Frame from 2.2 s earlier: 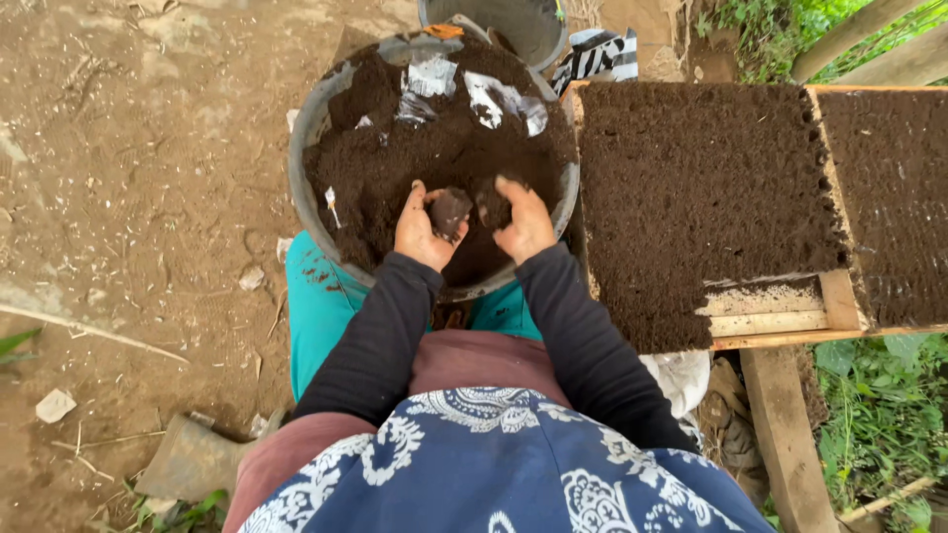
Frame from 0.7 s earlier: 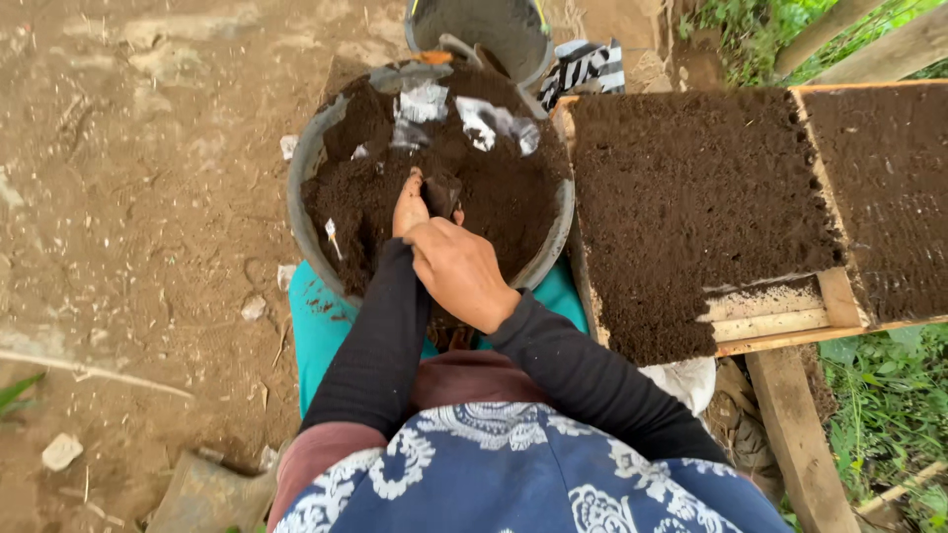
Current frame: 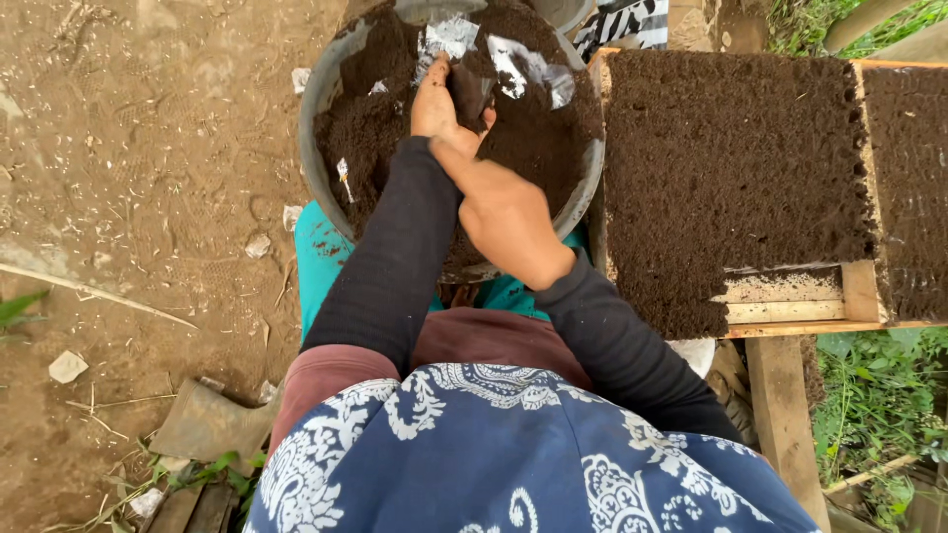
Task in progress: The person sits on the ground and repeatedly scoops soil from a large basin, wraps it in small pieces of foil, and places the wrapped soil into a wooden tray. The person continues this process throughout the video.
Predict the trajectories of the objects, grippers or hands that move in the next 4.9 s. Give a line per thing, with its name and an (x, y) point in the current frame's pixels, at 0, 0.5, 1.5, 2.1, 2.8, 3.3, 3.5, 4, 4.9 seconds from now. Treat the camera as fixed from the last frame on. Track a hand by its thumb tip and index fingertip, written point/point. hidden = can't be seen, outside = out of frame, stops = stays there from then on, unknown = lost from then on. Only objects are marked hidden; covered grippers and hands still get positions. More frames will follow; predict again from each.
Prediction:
small soil-filled plastic bag: (468, 95) (443, 124) (472, 147) (762, 290) hidden hidden hidden hidden hidden
small clear plastic bag: hidden hidden hidden hidden hidden (563, 104) (540, 160) (487, 185) (489, 199)
left hand: (440, 60)/(459, 64) (414, 85)/(430, 106) (425, 109)/(465, 124) (438, 173)/(431, 179) (461, 196)/(459, 206) (472, 180)/(477, 182) (516, 186)/(515, 175) (478, 180)/(474, 198) (478, 194)/(483, 202)
right hand: (475, 199)/(437, 148) (510, 115)/(500, 105) (488, 153)/(501, 146) (766, 291)/(780, 292) (625, 108)/(631, 121) (587, 106)/(588, 108) (564, 155)/(569, 158) (542, 159)/(553, 134) (516, 179)/(513, 174)

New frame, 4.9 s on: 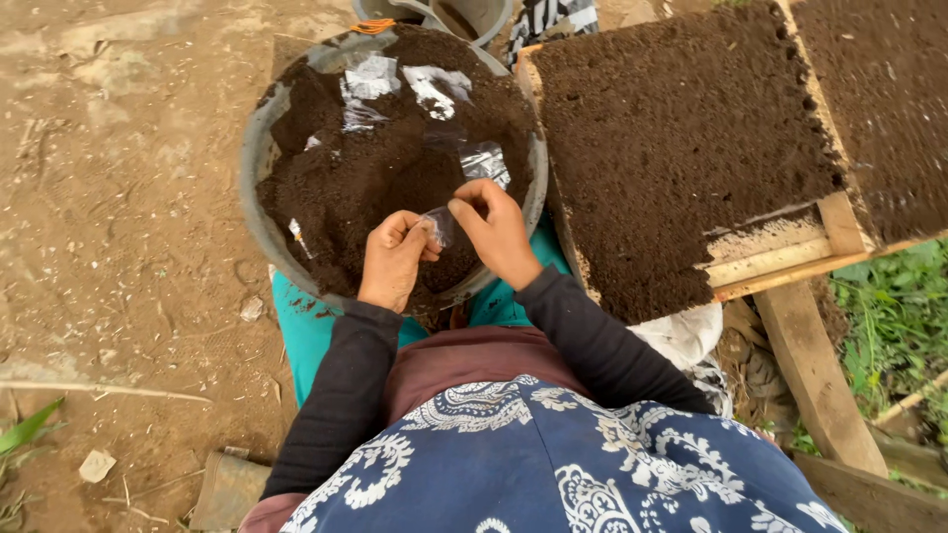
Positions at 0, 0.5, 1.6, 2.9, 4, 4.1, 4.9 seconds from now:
small clear plastic bag: (437, 228) (424, 232) (408, 218) (389, 224) (392, 228) (384, 218) (408, 208)
left hand: (426, 226)/(433, 231) (419, 239)/(416, 225) (409, 219)/(408, 207) (352, 197)/(377, 215) (358, 201)/(380, 214) (348, 204)/(387, 202) (356, 193)/(395, 174)
right hand: (456, 204)/(453, 199) (444, 223)/(431, 215) (442, 152)/(432, 141) (457, 230)/(461, 209) (420, 226)/(388, 220) (426, 187)/(412, 184) (408, 196)/(423, 168)

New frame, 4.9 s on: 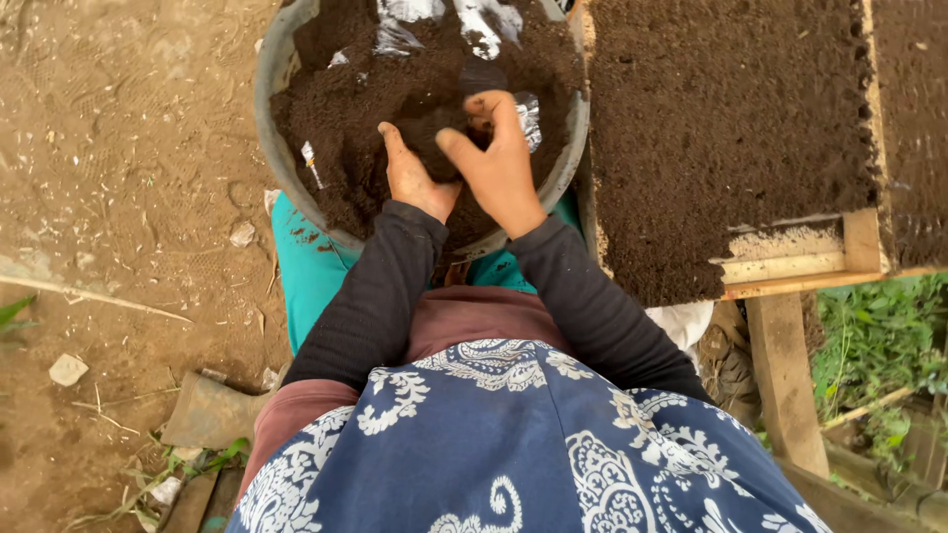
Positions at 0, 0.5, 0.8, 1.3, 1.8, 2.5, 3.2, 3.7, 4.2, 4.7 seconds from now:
small clear plastic bag: (432, 151) (774, 214) (751, 277) hidden hidden hidden hidden hidden hidden hidden
small clear plastic bag: hidden hidden hidden hidden hidden (471, 184) (453, 184) (394, 146) (446, 164) (447, 169)
left hand: (381, 125)/(424, 111) (421, 149)/(429, 165) (440, 159)/(435, 173) (432, 162)/(436, 168) (400, 163)/(410, 179) (465, 183)/(473, 189) (462, 180)/(451, 155) (365, 141)/(367, 110) (443, 172)/(443, 168) (454, 177)/(455, 171)
right hand: (445, 134)/(464, 106) (760, 212)/(782, 210) (747, 284)/(752, 276) (742, 265)/(746, 249) (505, 169)/(513, 172) (501, 153)/(497, 146) (469, 174)/(461, 168) (414, 210)/(417, 180) (471, 82)/(492, 67) (484, 129)/(481, 103)

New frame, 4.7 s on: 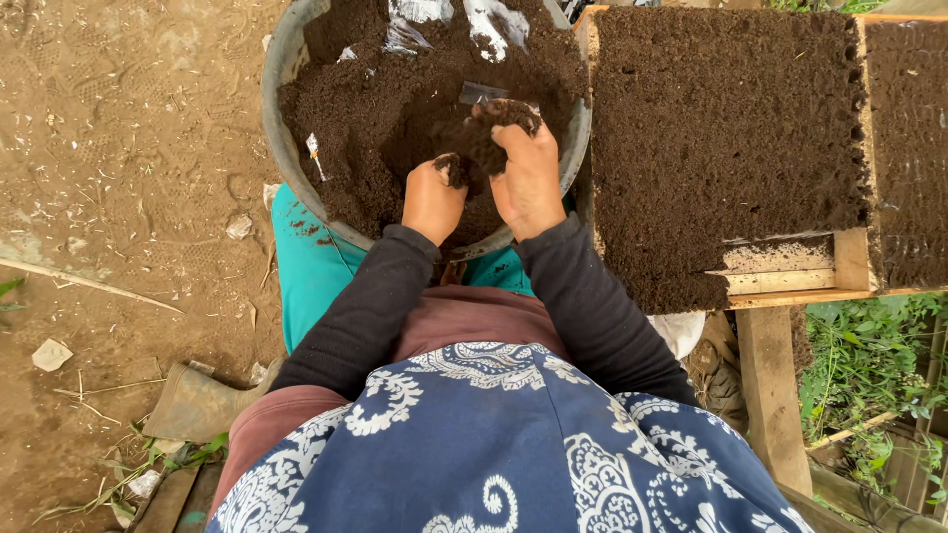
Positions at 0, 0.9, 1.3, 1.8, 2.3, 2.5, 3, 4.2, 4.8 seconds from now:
small clear plastic bag: (453, 170) (415, 154) (430, 148) (415, 169) (411, 162) (427, 166) (453, 151) (727, 286) hidden
small clear plastic bag: (523, 121) (523, 121) (523, 121) (523, 121) (523, 121) (523, 121) (523, 121) (523, 121) (475, 168)
left hand: (460, 178)/(461, 173) (420, 151)/(434, 143) (440, 160)/(449, 147) (388, 131)/(416, 149) (357, 121)/(403, 142) (370, 139)/(418, 147) (388, 127)/(442, 135) (428, 147)/(433, 156) (403, 146)/(415, 159)
right hand: (495, 132)/(493, 106) (436, 211)/(431, 185) (475, 145)/(453, 130) (456, 163)/(453, 144) (457, 114)/(466, 87) (450, 85)/(468, 69) (452, 160)/(470, 155) (672, 177)/(678, 174) (480, 188)/(477, 180)

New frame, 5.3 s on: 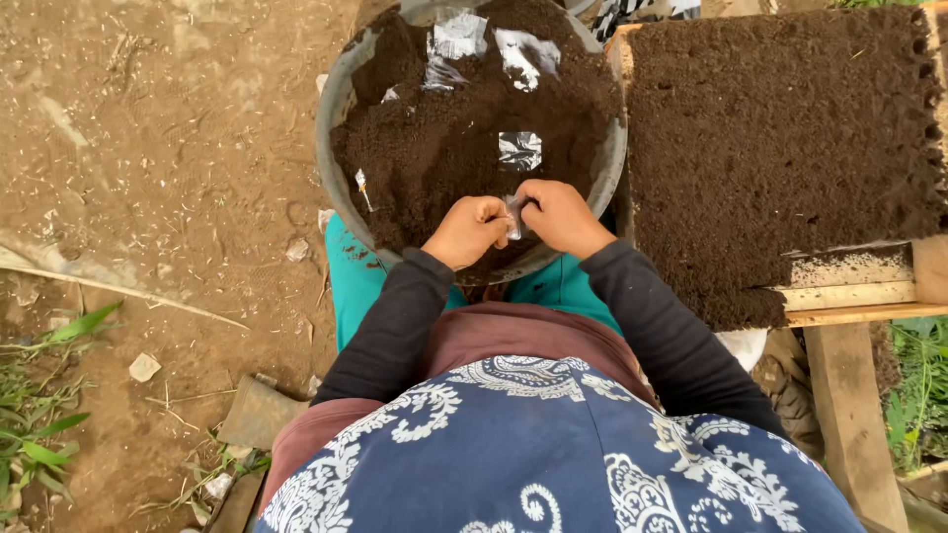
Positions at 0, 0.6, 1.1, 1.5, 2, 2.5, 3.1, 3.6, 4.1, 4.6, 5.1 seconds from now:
small clear plastic bag: (512, 218) (487, 183) (462, 192) (444, 187) (479, 194) (484, 191) (474, 174) (459, 179) (472, 185) (459, 205) (437, 196)
left hand: (507, 222)/(513, 228) (482, 188)/(495, 194) (447, 174)/(456, 168) (419, 168)/(435, 161) (481, 210)/(464, 207) (481, 199)/(486, 193) (460, 169)/(471, 162) (458, 177)/(470, 173) (466, 196)/(467, 175) (444, 172)/(470, 186) (404, 154)/(439, 175)
right hand: (529, 208)/(516, 212) (504, 205)/(505, 178) (485, 156)/(484, 142) (465, 227)/(462, 214) (506, 130)/(509, 104) (525, 202)/(503, 199) (490, 224)/(509, 208) (504, 128)/(508, 119) (504, 166)/(490, 159) (468, 215)/(456, 198) (462, 221)/(456, 197)

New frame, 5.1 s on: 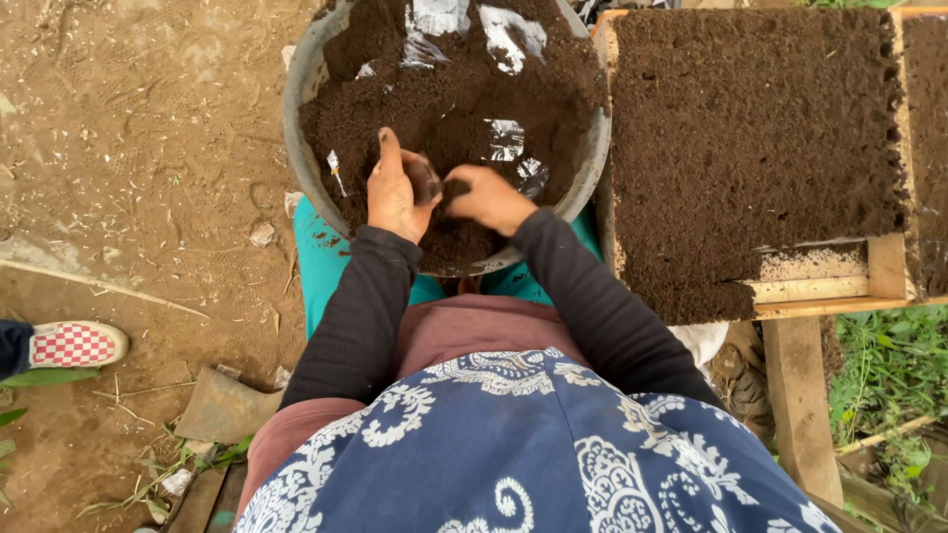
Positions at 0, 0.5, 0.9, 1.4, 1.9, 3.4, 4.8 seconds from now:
small clear plastic bag: (422, 181) (438, 185) (433, 178) (418, 178) (425, 170) (742, 296) hidden
small clear plastic bag: (505, 139) (505, 139) (505, 139) (505, 139) (505, 139) (505, 139) (484, 178)
left hand: (387, 134)/(424, 158) (390, 156)/(432, 162) (405, 142)/(428, 165) (386, 132)/(413, 154) (374, 136)/(415, 130) (432, 153)/(439, 163) (469, 178)/(460, 163)
right hand: (445, 207)/(439, 182) (465, 113)/(471, 93) (453, 184)/(426, 173) (439, 205)/(436, 185) (431, 148)/(451, 122) (586, 152)/(586, 151) (497, 166)/(494, 166)

